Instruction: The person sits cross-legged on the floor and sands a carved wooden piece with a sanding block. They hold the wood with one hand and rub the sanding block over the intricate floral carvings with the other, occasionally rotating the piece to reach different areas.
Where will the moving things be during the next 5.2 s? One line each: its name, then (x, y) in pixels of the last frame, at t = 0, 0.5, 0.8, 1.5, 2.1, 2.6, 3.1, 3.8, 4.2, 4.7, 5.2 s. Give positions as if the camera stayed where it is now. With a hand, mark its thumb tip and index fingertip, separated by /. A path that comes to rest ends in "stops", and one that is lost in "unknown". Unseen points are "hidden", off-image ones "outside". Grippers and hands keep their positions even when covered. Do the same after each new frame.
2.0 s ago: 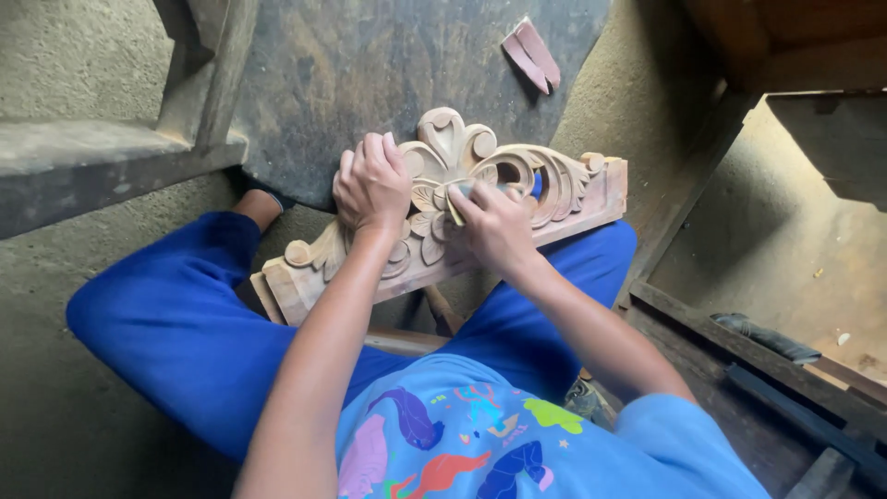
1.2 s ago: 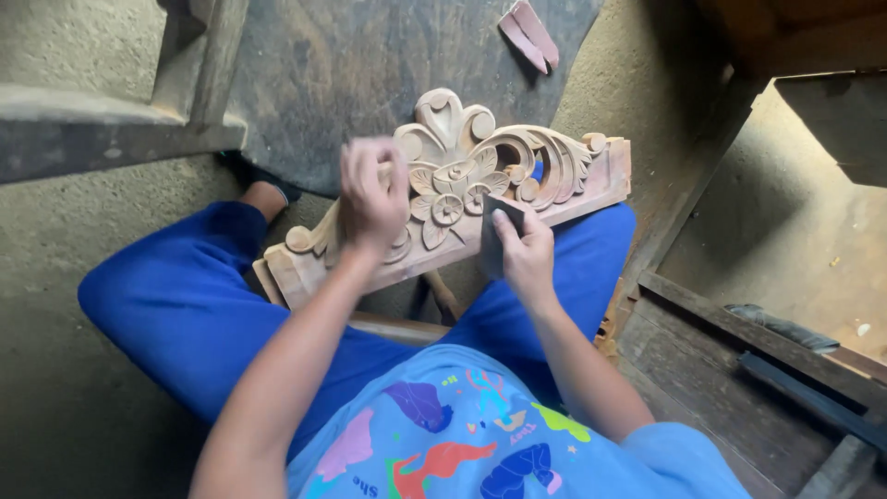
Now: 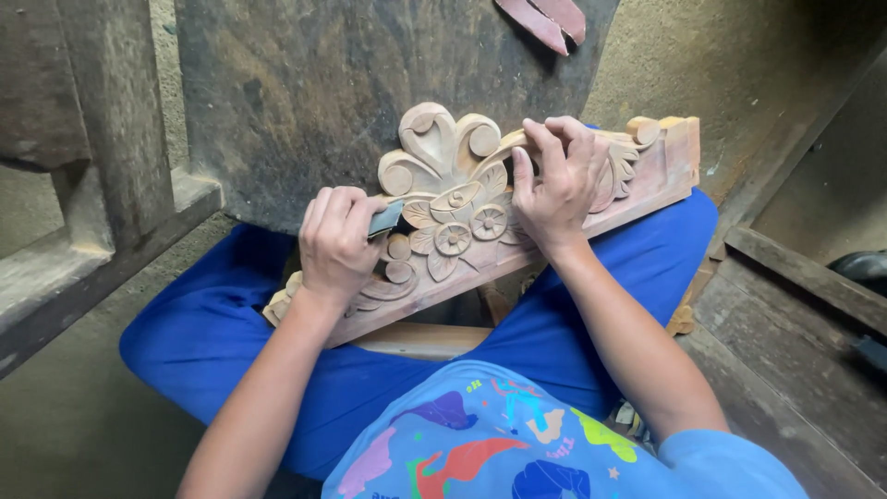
carved wooden floral panel: (468, 222) (467, 228) (467, 231) (464, 232) (461, 238) (462, 236) (462, 239) (462, 259) (472, 223) (479, 220) (497, 245)
dark gray folded sandpaper: (385, 218) (390, 218) (374, 214) (347, 262) (294, 149) (306, 268) (332, 246) (521, 312) (696, 162) (684, 260) (648, 346)
left hand: (385, 202)/(379, 211) (385, 206)/(379, 216) (390, 220)/(372, 210) (368, 252)/(349, 263) (305, 157)/(292, 163) (333, 290)/(338, 261) (370, 255)/(378, 228) (507, 377)/(511, 351) (431, 322)/(447, 294) (430, 296)/(445, 278) (307, 232)/(234, 237)
right hand: (517, 147)/(526, 122) (511, 154)/(523, 131) (511, 153)/(524, 128) (508, 157)/(520, 134) (509, 164)/(517, 142) (506, 160)/(519, 138) (505, 166)/(517, 141) (522, 285)/(520, 274) (694, 150)/(696, 149) (679, 252)/(690, 242) (638, 329)/(640, 330)

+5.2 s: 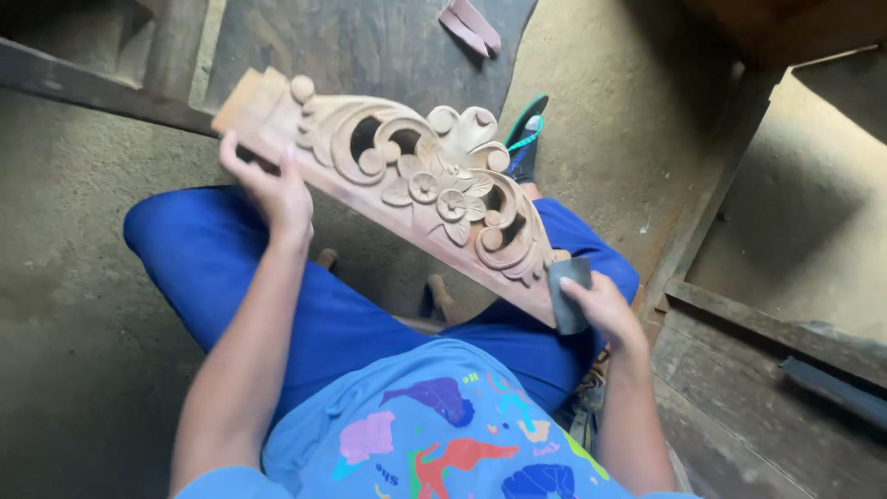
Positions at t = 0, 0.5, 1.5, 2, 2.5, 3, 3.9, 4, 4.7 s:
carved wooden floral panel: (438, 191) (381, 161) (374, 145) (376, 150) stops
dark gray folded sandpaper: (568, 294) (452, 309) (418, 127) (420, 101) (453, 139) (429, 150) (402, 146) (401, 140) (408, 155)
left hand: (284, 151)/(226, 133) (269, 60)/(249, 13) (324, 6)/outside (327, 8)/outside (328, 12)/outside (325, 17)/(299, 8) (319, 20)/(312, 24) (320, 24)/(318, 34) (318, 23)/(313, 28)
right hand: (558, 275)/(561, 282) (450, 308)/(454, 315) (409, 123)/(426, 118) (416, 105)/(414, 96) (444, 145)/(446, 140) (416, 138)/(419, 132) (392, 145)/(400, 144) stops

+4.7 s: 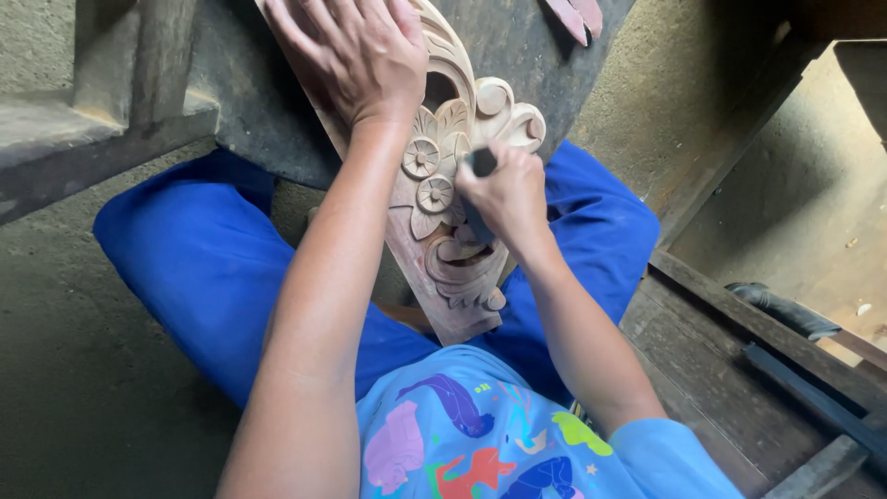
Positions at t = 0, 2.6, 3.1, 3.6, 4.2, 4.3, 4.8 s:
carved wooden floral panel: (432, 172) hidden (443, 185) (434, 156) (487, 185) (487, 179) (477, 184)
dark gray folded sandpaper: (478, 183) (540, 297) (552, 287) (558, 289) (555, 287) (535, 288) (494, 264)
right hand: (462, 161)/(474, 171) (536, 268)/(546, 261) (555, 268)/(565, 262) (563, 273)/(572, 267) (548, 267)/(558, 257) (524, 261)/(533, 253) (480, 245)/(499, 244)

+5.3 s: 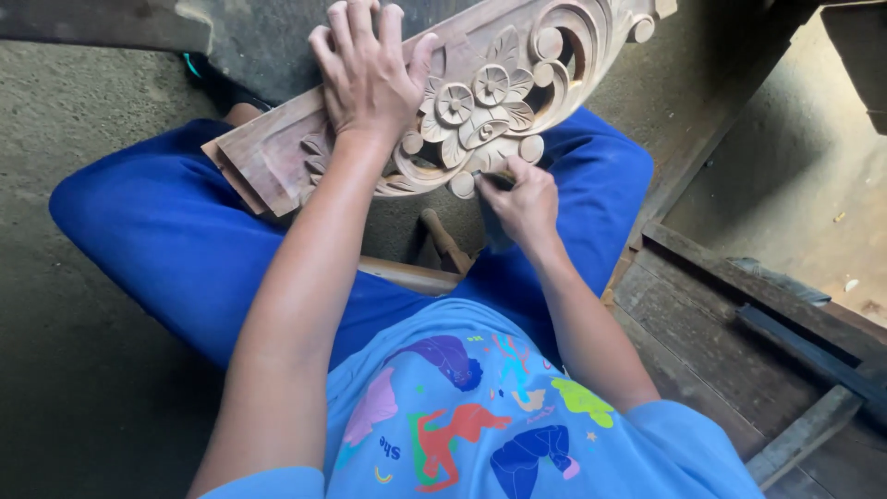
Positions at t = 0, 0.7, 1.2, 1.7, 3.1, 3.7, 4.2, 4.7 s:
dark gray folded sandpaper: (495, 202) (491, 210) (481, 205) (510, 210) (468, 214) (500, 205) (491, 208) (483, 206)
left hand: (430, 36)/(392, 23) (435, 41)/(397, 37) (433, 40)/(394, 26) (430, 45)/(393, 34) (440, 58)/(397, 50) (436, 56)/(391, 40) (435, 56)/(393, 45) (438, 53)/(393, 28)
right hand: (479, 172)/(492, 172) (485, 167)/(493, 164) (478, 183)/(488, 192) (497, 189)/(506, 186) (472, 209)/(465, 202) (489, 181)/(494, 174) (478, 191)/(486, 193) (475, 193)/(484, 201)

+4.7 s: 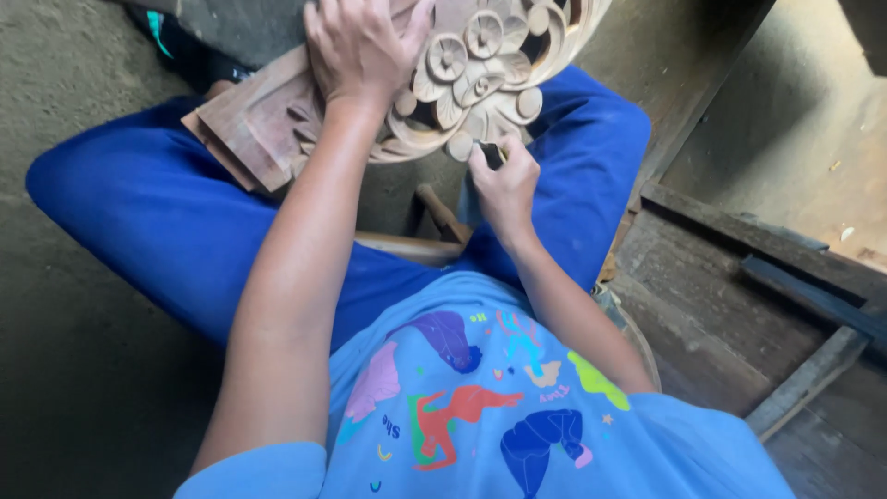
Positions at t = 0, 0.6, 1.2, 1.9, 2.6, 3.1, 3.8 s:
dark gray folded sandpaper: (484, 169) (503, 191) (483, 244) (477, 139) (513, 122) (543, 101) (577, 76)
left hand: (427, 5)/outside (468, 136)/(452, 118) (483, 208)/(488, 191) (410, 77)/(390, 57) stops
right hand: (475, 156)/(484, 164) (508, 164)/(523, 175) (485, 228)/(479, 233) (481, 134)/(484, 134) (472, 134)/(474, 135) (469, 133)/(469, 135) (500, 110)/(497, 113)

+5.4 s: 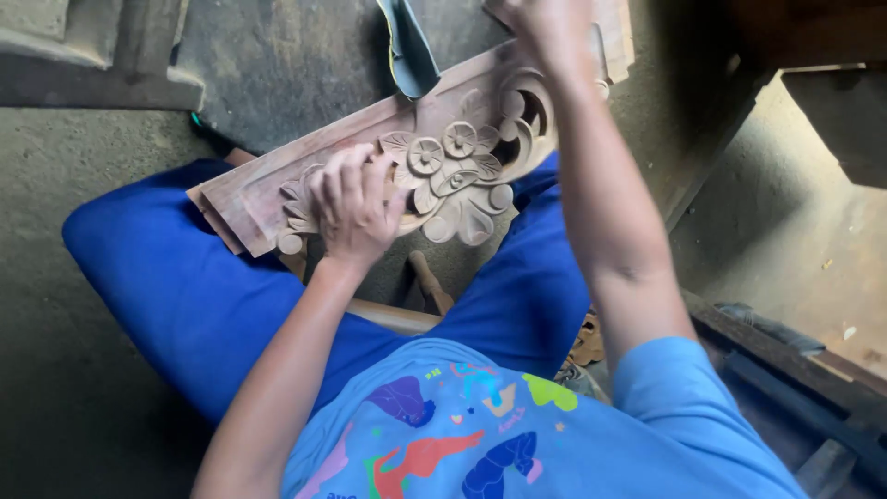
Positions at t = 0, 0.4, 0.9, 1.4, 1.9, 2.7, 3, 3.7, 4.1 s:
pink folded sandpaper: hidden hidden hidden hidden hidden hidden (622, 174) (451, 201) hidden
left hand: (410, 186)/(388, 154) (415, 246)/(418, 187) (406, 238)/(417, 191) (404, 235)/(413, 193) (406, 235)/(413, 193) (410, 235)/(416, 192) (418, 233)/(420, 192) (429, 208)/(425, 186) (421, 210)/(417, 193)

